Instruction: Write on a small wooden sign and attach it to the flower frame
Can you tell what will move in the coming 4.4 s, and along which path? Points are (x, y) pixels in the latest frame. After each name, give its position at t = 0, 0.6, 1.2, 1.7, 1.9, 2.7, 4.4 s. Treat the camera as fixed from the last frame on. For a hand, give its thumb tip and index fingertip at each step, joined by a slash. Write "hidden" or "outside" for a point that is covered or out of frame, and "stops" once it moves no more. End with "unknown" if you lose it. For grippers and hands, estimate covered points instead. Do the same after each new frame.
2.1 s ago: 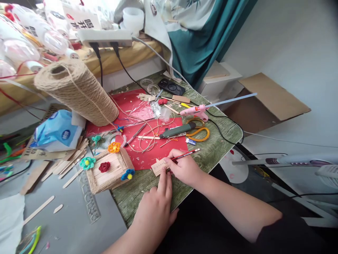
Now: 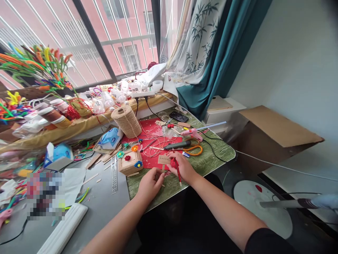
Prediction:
red pencil: (178, 171) (176, 169) (184, 164) (184, 164) (185, 163) (190, 154) (186, 152)
left hand: (163, 174)/(162, 176) (168, 176)/(164, 181) (165, 179)/(164, 186) (165, 168)/(164, 158) (164, 167)/(164, 158) (177, 182)/(175, 170) (172, 188)/(176, 173)
right hand: (170, 165)/(168, 159) (172, 164)/(167, 158) (178, 154)/(176, 152) (178, 156)/(175, 153) (178, 156)/(176, 154) (178, 154)/(175, 154) (172, 152)/(174, 154)

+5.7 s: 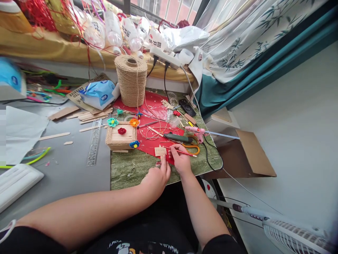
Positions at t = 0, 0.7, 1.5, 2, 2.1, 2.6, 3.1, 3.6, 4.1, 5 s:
red pencil: (183, 152) (182, 152) (180, 146) (180, 146) (182, 146) (182, 147) (186, 147) (183, 150) stops

